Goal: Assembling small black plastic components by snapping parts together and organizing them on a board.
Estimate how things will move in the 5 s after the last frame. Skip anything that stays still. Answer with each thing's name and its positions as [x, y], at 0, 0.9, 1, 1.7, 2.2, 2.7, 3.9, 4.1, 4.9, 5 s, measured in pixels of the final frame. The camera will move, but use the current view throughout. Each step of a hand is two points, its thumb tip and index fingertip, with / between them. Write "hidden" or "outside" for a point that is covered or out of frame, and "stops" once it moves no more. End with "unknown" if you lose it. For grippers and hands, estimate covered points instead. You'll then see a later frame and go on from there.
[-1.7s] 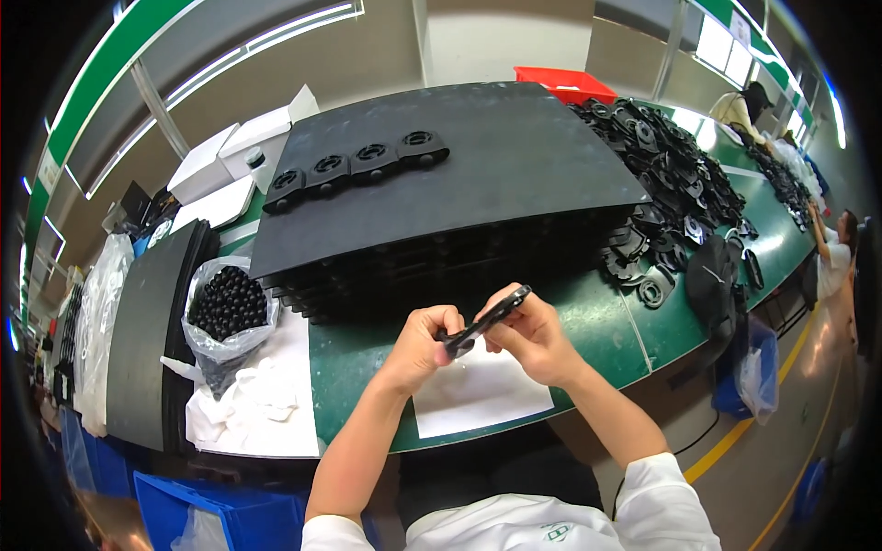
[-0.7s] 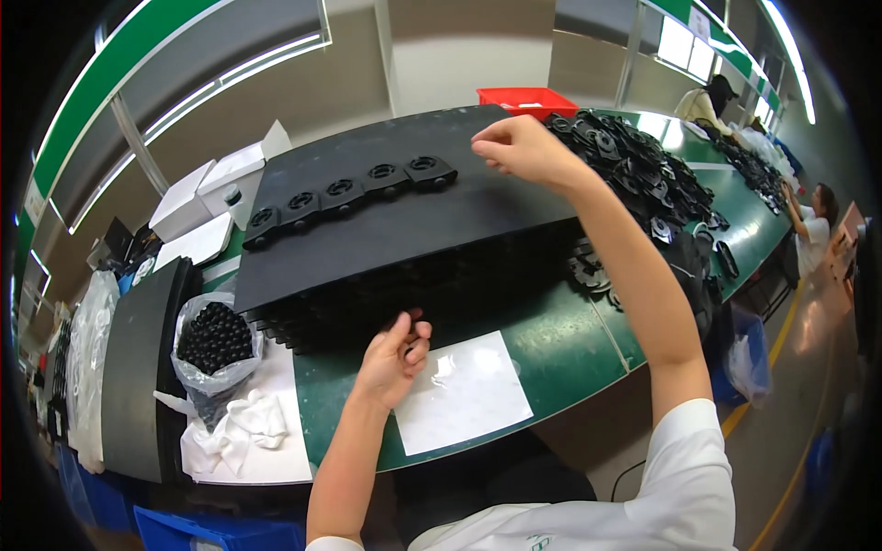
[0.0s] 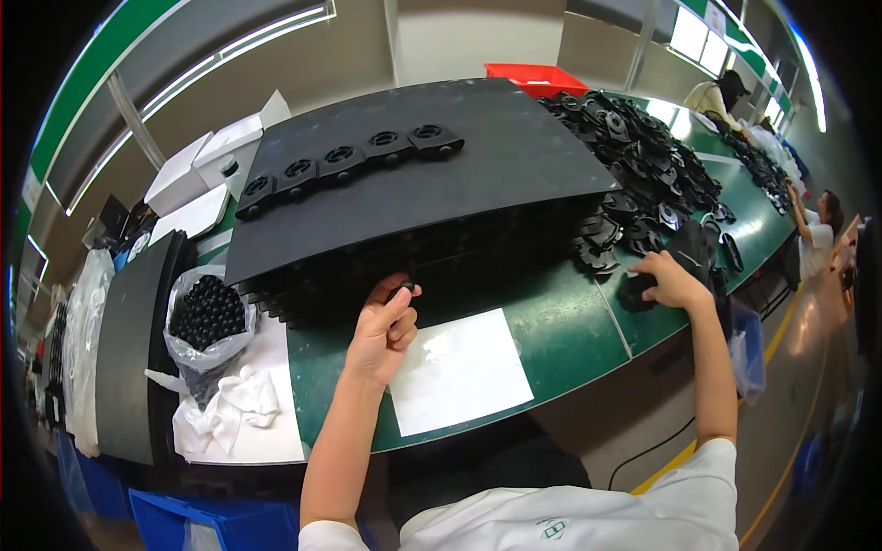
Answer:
black plastic plate with round hole: [637, 291] [438, 361] [439, 360] [451, 351] [501, 329] [484, 344] [465, 293] [490, 128] [476, 130] [476, 130]
small black plastic ball: [409, 287] [408, 280] [409, 280] [410, 281] [438, 310] [444, 312] [430, 316] hidden hidden hidden
left hand: [398, 289]/[404, 278] [397, 286]/[407, 282] [398, 285]/[407, 282] [400, 287]/[409, 281] [433, 316]/[437, 300] [439, 318]/[442, 295] [455, 330]/[448, 293] [435, 313]/[437, 287] [392, 284]/[416, 293] [396, 286]/[416, 291]
right hand: [650, 298]/[633, 270] [458, 364]/[455, 354] [458, 360]/[456, 349] [462, 354]/[456, 343] [498, 333]/[508, 319] [505, 337]/[503, 338] [487, 296]/[479, 281] [513, 142]/[519, 117] [622, 184]/[621, 183] [611, 240]/[610, 236]

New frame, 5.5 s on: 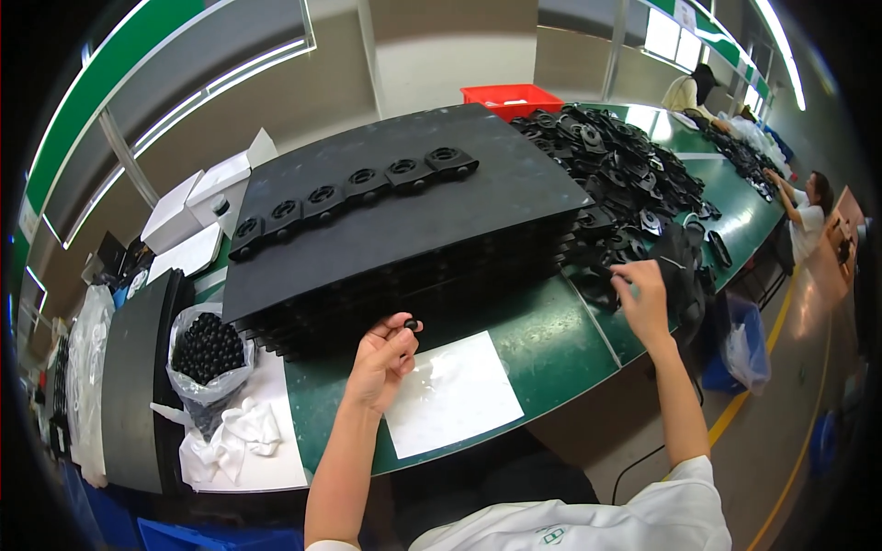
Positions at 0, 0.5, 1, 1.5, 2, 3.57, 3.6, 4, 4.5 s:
black plastic plate with round hole: [601, 287] [570, 311] [441, 378] [433, 382] [426, 401] [475, 324] [475, 324] [476, 324] [462, 328]
small black plastic ball: [412, 325] [411, 320] [398, 311] [397, 313] [399, 315] [435, 339] [435, 339] [436, 340] [434, 350]
left hand: [408, 331]/[410, 318] [405, 324]/[416, 308] [389, 315]/[399, 309] [391, 318]/[395, 302] [393, 321]/[394, 301] [432, 349]/[433, 331] [433, 349]/[433, 331] [433, 347]/[434, 333] [445, 356]/[438, 346]
right hand: [619, 282]/[619, 270] [569, 318]/[570, 297] [457, 381]/[450, 370] [447, 383]/[446, 371] [445, 396]/[435, 386] [477, 330]/[471, 315] [476, 331]/[470, 317] [477, 329]/[477, 323] [470, 340]/[465, 326]

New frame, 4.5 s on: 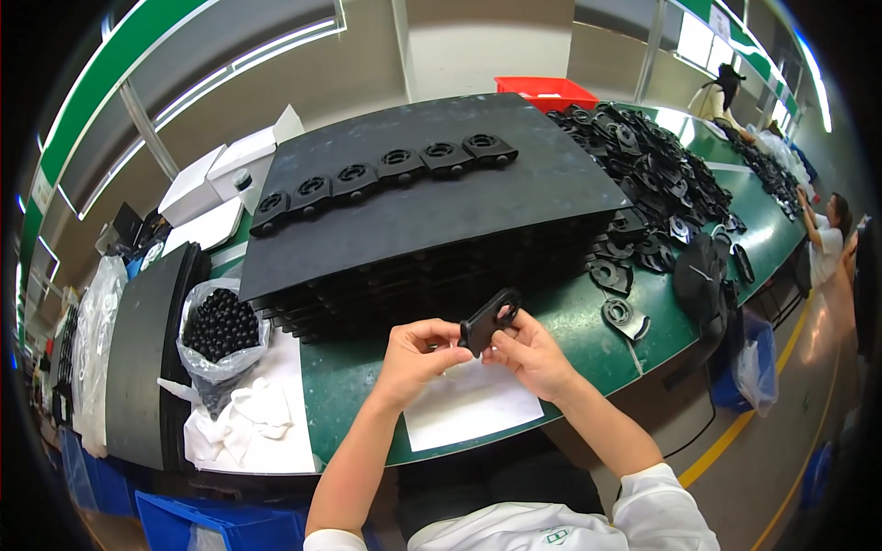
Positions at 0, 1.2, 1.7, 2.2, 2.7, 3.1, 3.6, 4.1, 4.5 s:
black plastic plate with round hole: [488, 321] [529, 145] stops
black plastic plate with round hole: [624, 318] [624, 318] [617, 322] [566, 304] [570, 306] [506, 340] [449, 373] [456, 367] [445, 392]
handful of small black balls: hidden hidden hidden hidden hidden [289, 372] [398, 357] [393, 357] [390, 358]
left hand: [470, 349]/[463, 338] [345, 299]/[366, 293] [225, 313]/[212, 312] [239, 292]/[228, 283] [201, 288]/[193, 303] [287, 339]/[293, 323] [405, 323]/[424, 323] [393, 321]/[412, 326] [395, 328]/[410, 311]
right hand: [497, 334]/[492, 320] [613, 149]/[609, 140] [634, 331]/[640, 309] [576, 310]/[576, 306] [578, 313]/[580, 308] [520, 348]/[518, 336] [467, 375]/[464, 364] [474, 369]/[469, 361] [465, 390]/[457, 379]

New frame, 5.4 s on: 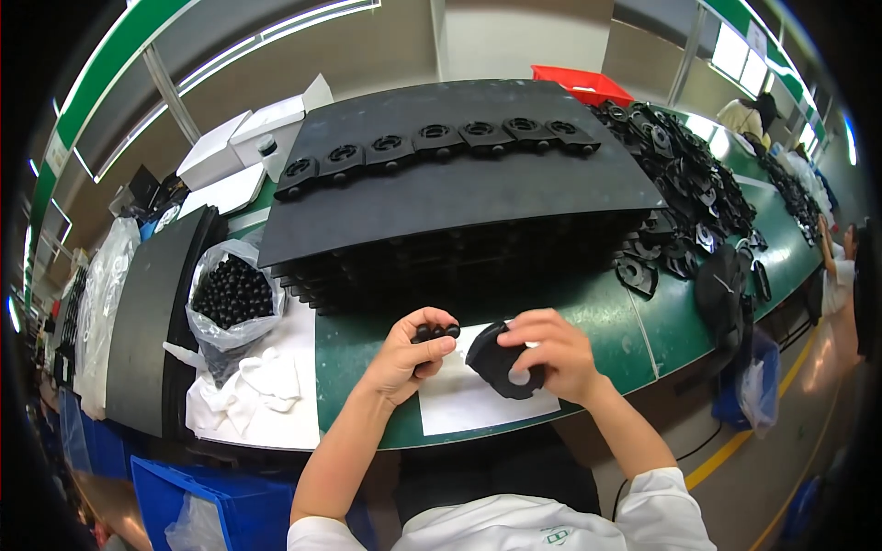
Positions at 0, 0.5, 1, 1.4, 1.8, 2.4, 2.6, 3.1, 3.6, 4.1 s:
black plastic plate with round hole: [504, 361] [520, 332] [507, 321] [501, 325] [541, 225] [600, 135] stops
black plastic plate with round hole: [637, 277] [637, 277] [637, 277] [637, 277] [637, 277] [637, 277] [637, 277] [636, 289] [506, 341] [464, 365]
handful of small black balls: [430, 336] [433, 335] [433, 341] [436, 343] [419, 351] [411, 342] [415, 339] stops
left hand: [453, 341]/[452, 326] [458, 343]/[452, 326] [460, 339]/[459, 338] [465, 346]/[451, 350] [420, 313]/[431, 344] [404, 296]/[430, 312] [409, 300]/[434, 309] [409, 299]/[430, 310] [416, 301]/[427, 283] [416, 302]/[423, 300]
right hand: [517, 366]/[525, 363] [516, 334]/[523, 319] [506, 329]/[506, 315] [497, 337]/[501, 323] [560, 238]/[570, 206] [606, 126]/[605, 138] [654, 150]/[653, 155] [646, 308]/[647, 291] [523, 349]/[517, 337] [484, 369]/[483, 357]

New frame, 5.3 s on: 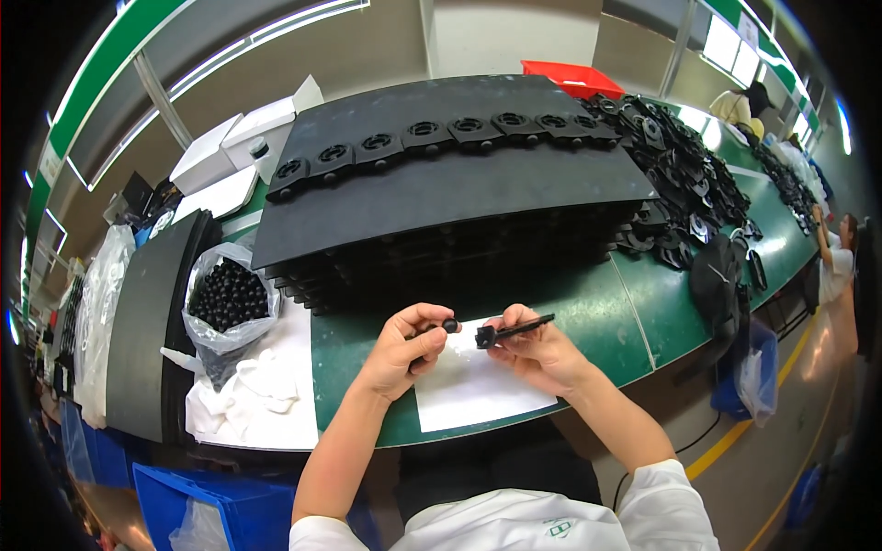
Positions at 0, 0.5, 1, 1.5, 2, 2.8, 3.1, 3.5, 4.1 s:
black plastic plate with round hole: [513, 331] [493, 358] [502, 305] [500, 309] [500, 314] [480, 306] [428, 285] [298, 221] [283, 223]
left hand: [444, 333]/[447, 315] [442, 325]/[452, 313] [441, 319]/[450, 313] [445, 320]/[455, 319] [445, 320]/[453, 332] [449, 325]/[445, 338] [414, 298]/[431, 326] [406, 290]/[433, 299] [426, 314]/[433, 290]
right hand: [508, 339]/[510, 324] [514, 364]/[511, 367] [504, 318]/[499, 303] [502, 319]/[496, 307] [499, 321]/[498, 310] [486, 322]/[484, 306] [453, 297]/[445, 277] [302, 200]/[310, 188] [481, 226]/[482, 206]

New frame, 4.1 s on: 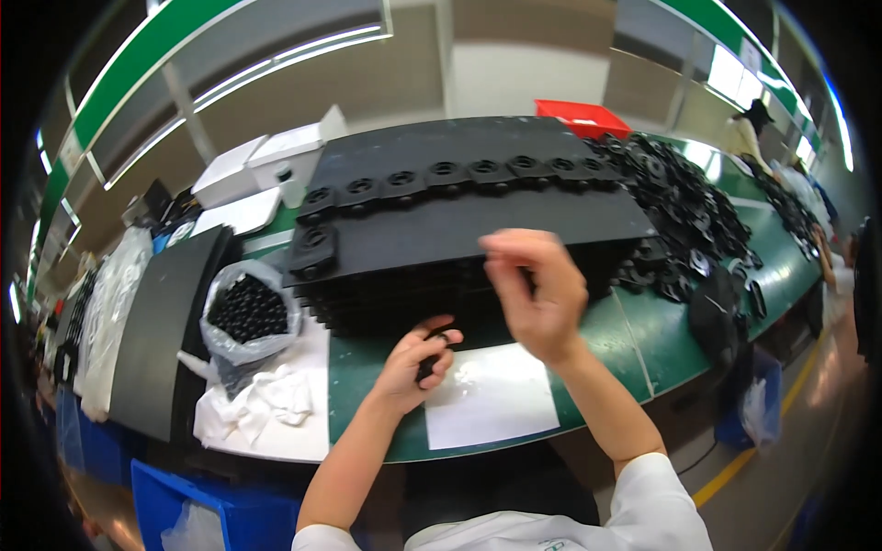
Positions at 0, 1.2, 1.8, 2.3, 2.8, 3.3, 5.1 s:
black plastic plate with round hole: hidden [609, 351] [476, 378] [482, 379] [499, 369] [525, 363] [507, 341]
right hand: [498, 262]/[500, 244] [618, 364]/[625, 346] [495, 382]/[494, 372] [501, 379]/[501, 367] [506, 371]/[504, 363] [522, 373]/[530, 357] [509, 346]/[507, 337]

